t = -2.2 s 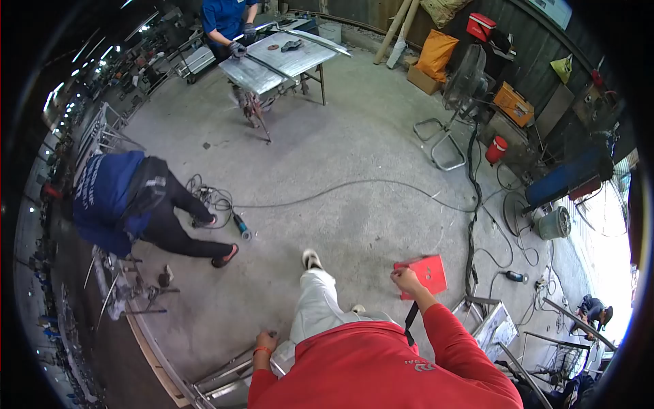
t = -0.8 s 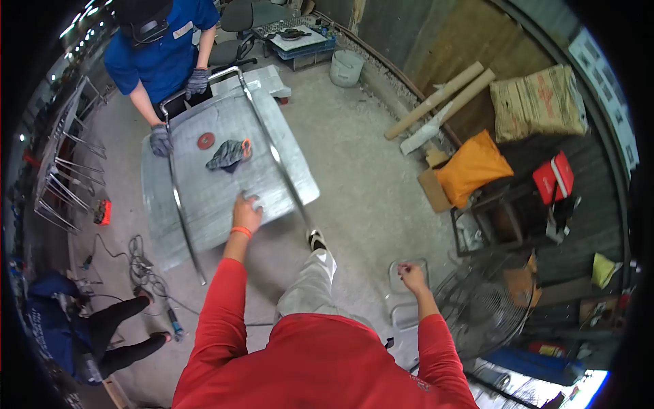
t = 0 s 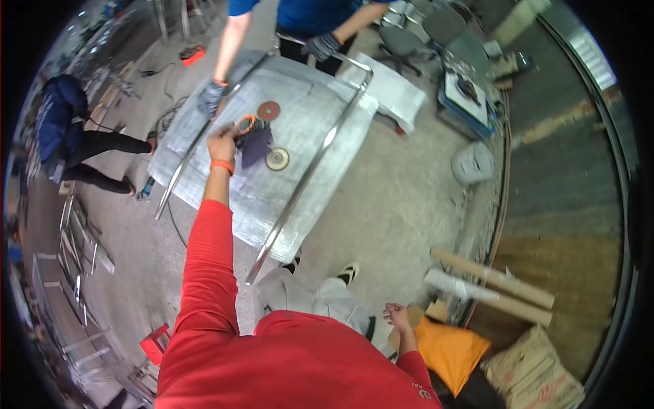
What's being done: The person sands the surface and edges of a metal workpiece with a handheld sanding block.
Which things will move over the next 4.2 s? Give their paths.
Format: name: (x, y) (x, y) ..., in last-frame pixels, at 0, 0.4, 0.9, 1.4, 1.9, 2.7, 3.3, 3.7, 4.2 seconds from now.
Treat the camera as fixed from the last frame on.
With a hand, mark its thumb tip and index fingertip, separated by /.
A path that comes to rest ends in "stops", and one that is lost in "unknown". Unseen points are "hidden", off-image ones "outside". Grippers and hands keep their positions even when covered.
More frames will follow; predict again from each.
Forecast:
dark purple sandpaper sheet: (254, 149) (284, 164) (293, 139) (300, 116) (300, 116) (300, 116) (300, 116) (300, 116) (298, 128)
left hand: (234, 128)/(234, 123) (260, 158)/(260, 152) (203, 192)/(200, 184) (236, 165)/(228, 160) (251, 205)/(251, 197) (306, 167)/(302, 169) (321, 142)/(318, 142) (337, 151)/(333, 153) (367, 154)/(360, 155)
right hand: (388, 300)/(385, 301) (304, 187)/(313, 153) (291, 135)/(294, 123) (265, 141)/(257, 135) (267, 138)/(262, 143) (324, 165)/(324, 158) (305, 130)/(302, 127) (294, 129)/(277, 139) (305, 122)/(292, 127)

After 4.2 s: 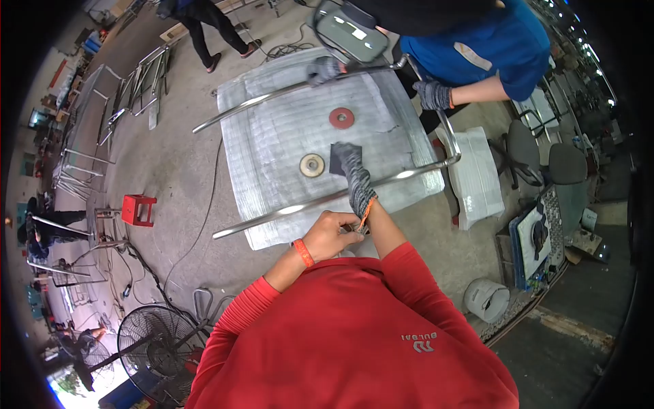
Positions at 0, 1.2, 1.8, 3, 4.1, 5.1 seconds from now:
dark purple sandpaper sheet: (338, 160) (358, 194) (275, 225) (261, 224) (224, 231) (229, 226)
U-shaped steel tube frame: (340, 194) (340, 194) (340, 194) (340, 194) (280, 207) (276, 201)
left hand: (361, 237)/(356, 232) (348, 202)/(350, 195) (274, 234)/(272, 197) (256, 234)/(261, 218) (224, 236)/(224, 228) (232, 238)/(232, 221)
right hand: (350, 159)/(339, 153) (367, 203)/(364, 189) (313, 209)/(295, 220) (324, 227)/(324, 217) (313, 211)/(312, 191) (336, 223)/(336, 210)

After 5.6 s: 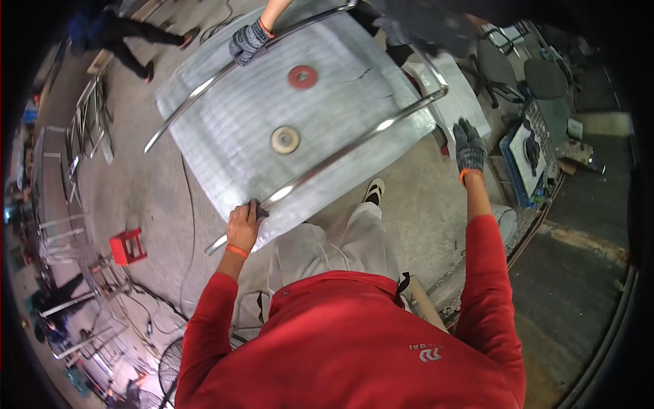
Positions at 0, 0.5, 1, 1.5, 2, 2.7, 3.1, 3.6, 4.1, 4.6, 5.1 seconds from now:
dark purple sandpaper sheet: (260, 212) (388, 125) (354, 146) (407, 110) (419, 102) (216, 246) (305, 179) (426, 97) (253, 217) (220, 243) (315, 171)
U-shaped steel tube frame: (332, 158) (376, 129) (363, 139) (372, 134) (388, 125) (312, 174) (340, 155) (362, 138) (327, 163) (308, 177) (347, 149)
left hand: (261, 219)/(254, 200) (391, 131)/(388, 121) (355, 151)/(354, 139) (410, 117)/(407, 107) (418, 107)/(417, 105) (219, 250)/(217, 236) (305, 188)/(304, 170) (422, 106)/(421, 103) (250, 225)/(251, 209) (218, 252)/(213, 234) (313, 179)/(312, 163)
right hand: (456, 127)/(462, 121) (426, 75)/(423, 75) (425, 82)/(422, 75) (425, 84)/(421, 75) (429, 85)/(424, 72) (439, 71)/(438, 66) (434, 79)/(438, 69) (429, 84)/(429, 72) (436, 80)/(441, 67) (439, 74)/(441, 72) (431, 86)/(434, 77)

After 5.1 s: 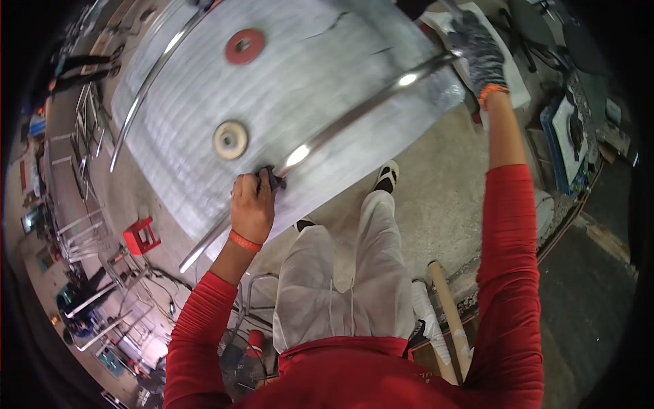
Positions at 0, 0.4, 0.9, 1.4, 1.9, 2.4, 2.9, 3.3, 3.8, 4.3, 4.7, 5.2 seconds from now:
dark purple sandpaper sheet: (273, 179) (440, 59) (267, 183) (169, 274) (233, 211) (415, 73) (427, 65) (422, 72) (336, 127) (155, 308) (165, 292) (152, 287)
U-shaped steel tube frame: (325, 136) (371, 102) (305, 154) (246, 203) (300, 157) (355, 113) (376, 108) (364, 111) (325, 134) (308, 159) (239, 208) (203, 234)
left hand: (272, 189)/(267, 169) (437, 68)/(433, 61) (264, 198)/(260, 182) (172, 282)/(163, 271) (235, 223)/(231, 209) (415, 84)/(414, 73) (425, 75)/(425, 68) (422, 83)/(420, 78) (331, 145)/(333, 134) (158, 308)/(158, 305) (163, 289)/(160, 290) (157, 286)/(145, 282)
right hand: (454, 35)/(457, 22) (445, 37)/(445, 18) (470, 30)/(465, 17) (478, 23)/(471, 25) (469, 35)/(465, 29) (452, 35)/(445, 24) (459, 47)/(447, 26) (460, 45)/(449, 26) (467, 39)/(454, 27) (477, 48)/(474, 39) (209, 275)/(197, 257) (198, 227)/(185, 218)

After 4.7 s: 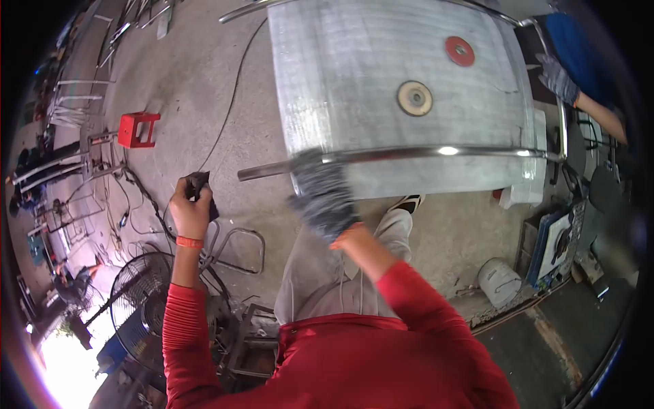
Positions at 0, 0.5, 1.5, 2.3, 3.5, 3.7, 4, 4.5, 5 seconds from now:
dark purple sandpaper sheet: (201, 191) (190, 176) (304, 172) (302, 161) (261, 163) (258, 164) (275, 160) (207, 192) (282, 177)
U-shaped steel tube frame: (399, 153) (364, 152) (335, 164) (352, 156) (326, 161) (323, 162) (329, 162) (346, 161) (384, 149)
left hand: (201, 186)/(196, 185) (200, 178)/(183, 165) (312, 153)/(292, 174) (308, 143)/(300, 157) (230, 153)/(205, 188) (224, 154)/(199, 189) (240, 150)/(212, 186) (174, 174)/(188, 191) (295, 143)/(278, 143)
right hand: (296, 198)/(297, 170) (354, 142)/(351, 123) (341, 194)/(315, 167) (363, 170)/(343, 149) (367, 172)/(343, 150) (365, 172)/(343, 149) (368, 172)/(345, 151) (359, 170)/(335, 147) (539, 126)/(549, 115)

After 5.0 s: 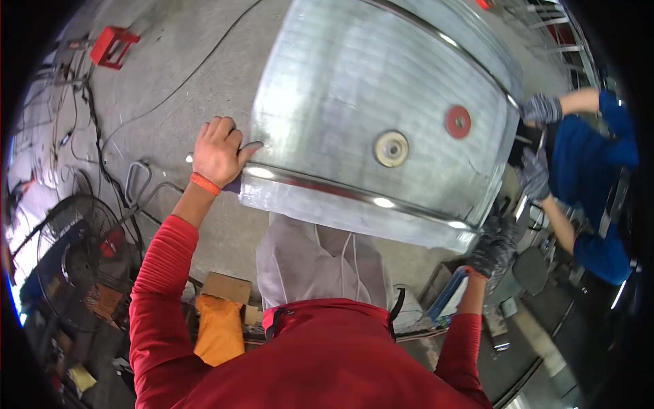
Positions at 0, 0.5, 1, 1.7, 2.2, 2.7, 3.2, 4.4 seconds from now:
dark purple sandpaper sheet: (233, 182) (404, 220) (310, 197) (347, 206) (465, 229) (445, 231) (258, 178) (474, 231)
U-shaped steel tube frame: (342, 191) (387, 202) (351, 190) (392, 204) (431, 218) (398, 204) (345, 191) (434, 218)
left hand: (258, 149)/(241, 144) (429, 198)/(417, 193) (332, 158)/(313, 161) (367, 165)/(354, 171) (485, 216)/(480, 215) (459, 204)/(453, 205) (260, 135)/(249, 146) (487, 216)/(484, 215)
right hand: (493, 222)/(507, 217) (499, 221)/(495, 221) (502, 221)/(497, 228) (513, 227)/(500, 226) (515, 226)/(500, 222) (504, 226)/(501, 222) (501, 231)/(512, 224) (503, 233)/(494, 226)

